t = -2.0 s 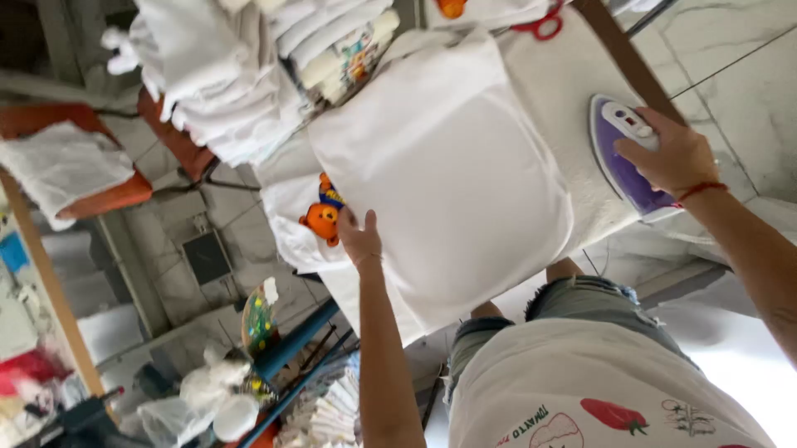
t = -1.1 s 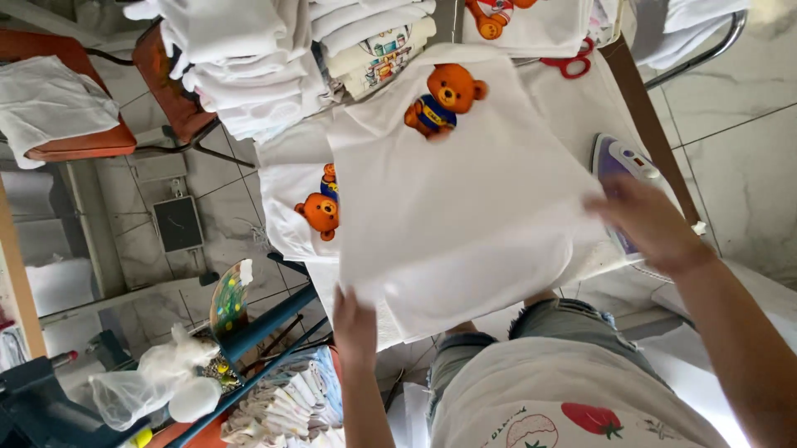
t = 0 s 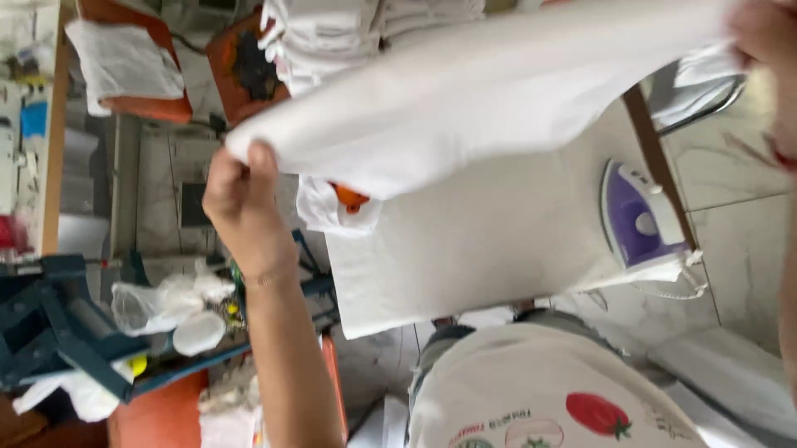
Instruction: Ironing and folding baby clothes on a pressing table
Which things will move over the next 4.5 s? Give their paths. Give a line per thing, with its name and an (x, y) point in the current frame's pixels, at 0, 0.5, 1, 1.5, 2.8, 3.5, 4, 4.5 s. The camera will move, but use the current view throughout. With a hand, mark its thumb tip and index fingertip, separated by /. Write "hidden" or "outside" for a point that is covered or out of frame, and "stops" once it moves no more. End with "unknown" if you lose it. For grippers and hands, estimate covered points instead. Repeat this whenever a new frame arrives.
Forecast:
white baby cloth with teddy bear print: (461, 100) (483, 225) (490, 228) (485, 230) (474, 218) (476, 218) (481, 233) (485, 176)
left hand: (264, 154)/(262, 156) (412, 328)/(405, 321) (411, 331)/(410, 332) (413, 321)/(410, 325) (386, 174)/(380, 176) (400, 183)/(384, 161) (385, 234)/(382, 218) (320, 266)/(339, 264)
right hand: (729, 37)/(743, 61) (591, 281)/(600, 282) (608, 287)/(611, 295) (591, 284)/(595, 289) (533, 152)/(541, 146) (517, 161)/(541, 152) (575, 206)/(593, 203) (699, 157)/(672, 140)

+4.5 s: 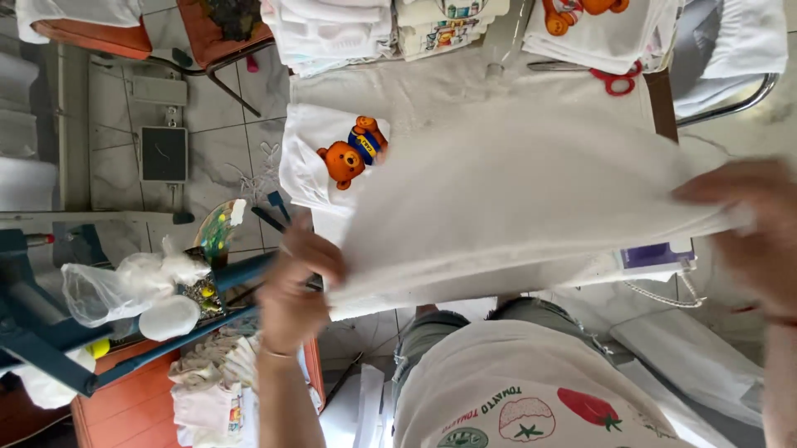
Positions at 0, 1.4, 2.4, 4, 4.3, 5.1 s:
purple and white iron: (650, 255) (500, 158) (452, 283) (646, 211) stops
white baby cloth with teddy bear print: (511, 199) (474, 210) (474, 210) (483, 215) (479, 208) (469, 210)
left hand: (311, 282)/(335, 288) (408, 299)/(402, 308) (411, 314)/(409, 321) (389, 211)/(395, 207) (382, 187)/(386, 192) (439, 222)/(427, 193)
right hand: (739, 197)/(715, 177) (497, 157)/(501, 131) (454, 311)/(434, 282) (551, 183)/(550, 179) (543, 160)/(547, 159) (570, 235)/(580, 215)

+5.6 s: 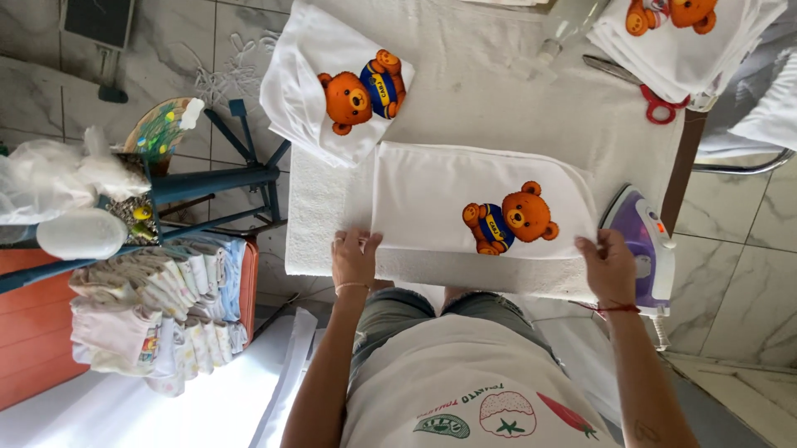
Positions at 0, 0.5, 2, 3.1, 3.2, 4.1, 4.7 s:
purple and white iron: (639, 246) (639, 246) (623, 259) (552, 212) (588, 230) (637, 234) (637, 234)
white baby cloth with teddy bear print: (479, 202) (477, 199) (471, 204) (471, 204) (471, 204) (475, 201) (488, 155)
left hand: (382, 236)/(367, 240) (380, 231)/(366, 233) (369, 194)/(362, 184) (372, 230)/(362, 237) (369, 231)/(364, 240) (481, 238)/(471, 245) (433, 218)/(423, 221)
right hand: (575, 239)/(588, 239) (583, 228)/(599, 225) (634, 239)/(671, 242) (533, 213)/(547, 185) (579, 221)/(592, 196) (474, 178)/(494, 143) (567, 176)/(581, 120)

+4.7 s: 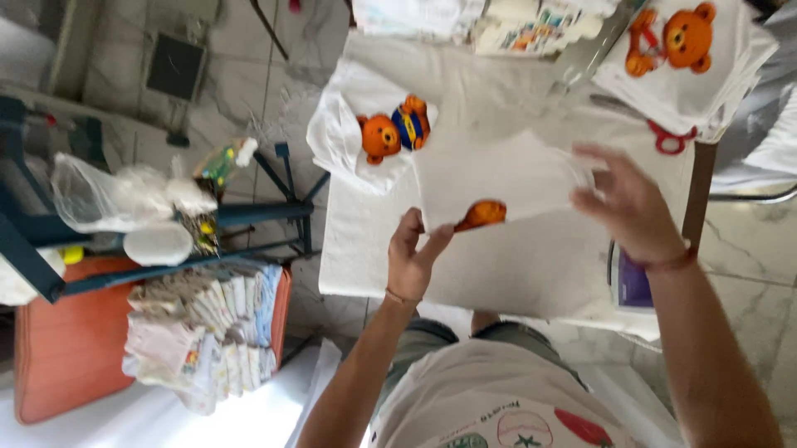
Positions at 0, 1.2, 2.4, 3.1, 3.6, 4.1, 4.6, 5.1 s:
white baby cloth with teddy bear print: (498, 180) (485, 231) (486, 230) (551, 173) (509, 206) (508, 210) (508, 210) (484, 221)
left hand: (451, 233)/(442, 237) (484, 231)/(482, 197) (448, 201)/(438, 194) (471, 159)/(480, 149) (473, 303)/(478, 299) (438, 302)/(479, 269) (460, 302)/(477, 285) (433, 211)/(434, 213)
right hand: (568, 196)/(577, 150) (487, 219)/(499, 190) (486, 188)/(496, 176) (631, 154)/(656, 101) (554, 306)/(544, 302) (520, 280)/(541, 278) (534, 297)/(558, 270) (514, 202)/(527, 208)

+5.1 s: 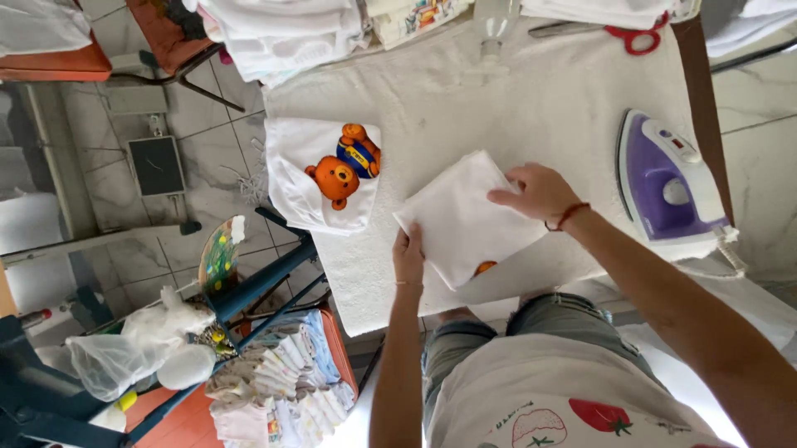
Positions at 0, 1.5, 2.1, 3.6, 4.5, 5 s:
white baby cloth with teddy bear print: (471, 218) (639, 1) stops
white baby cloth with teddy bear print: (323, 172) (322, 167) (484, 215) (486, 294) (511, 300) (479, 168)
left hand: (418, 226)/(421, 224) (333, 202)/(324, 214) (517, 290)/(476, 258) (521, 310)/(523, 306) (323, 396)/(334, 380) (111, 346)/(113, 368)
right hand: (489, 195)/(509, 189) (667, 31)/outside (502, 235)/(505, 192) (527, 303)/(516, 289) (677, 192)/(708, 182) unknown

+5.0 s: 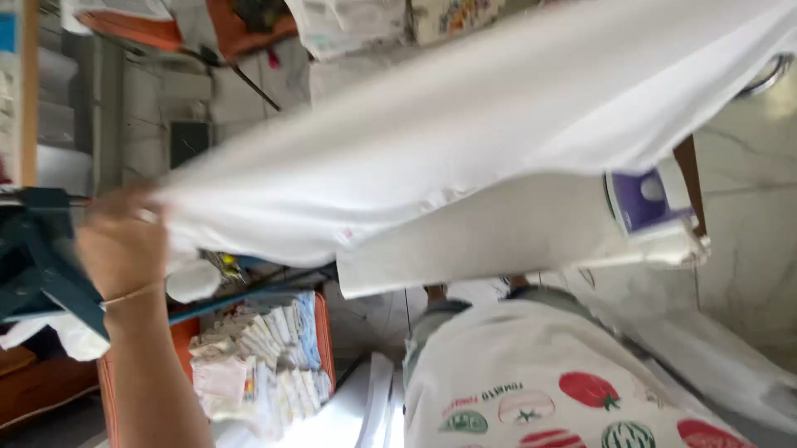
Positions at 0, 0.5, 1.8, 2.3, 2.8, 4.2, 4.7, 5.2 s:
purple and white iron: (648, 193) (648, 193) (648, 193) (648, 193) (643, 174) (495, 155) (480, 175) (461, 254)
white baby cloth with teddy bear print: (473, 137) (444, 168) (436, 65) (458, 197) stops
left hand: (147, 207)/(146, 222) (192, 256)/(195, 266) (181, 119)/(153, 104) (252, 264)/(256, 249) (385, 279)/(389, 287) (359, 288)/(363, 297) (360, 284)/(362, 294) (362, 283)/(364, 294)

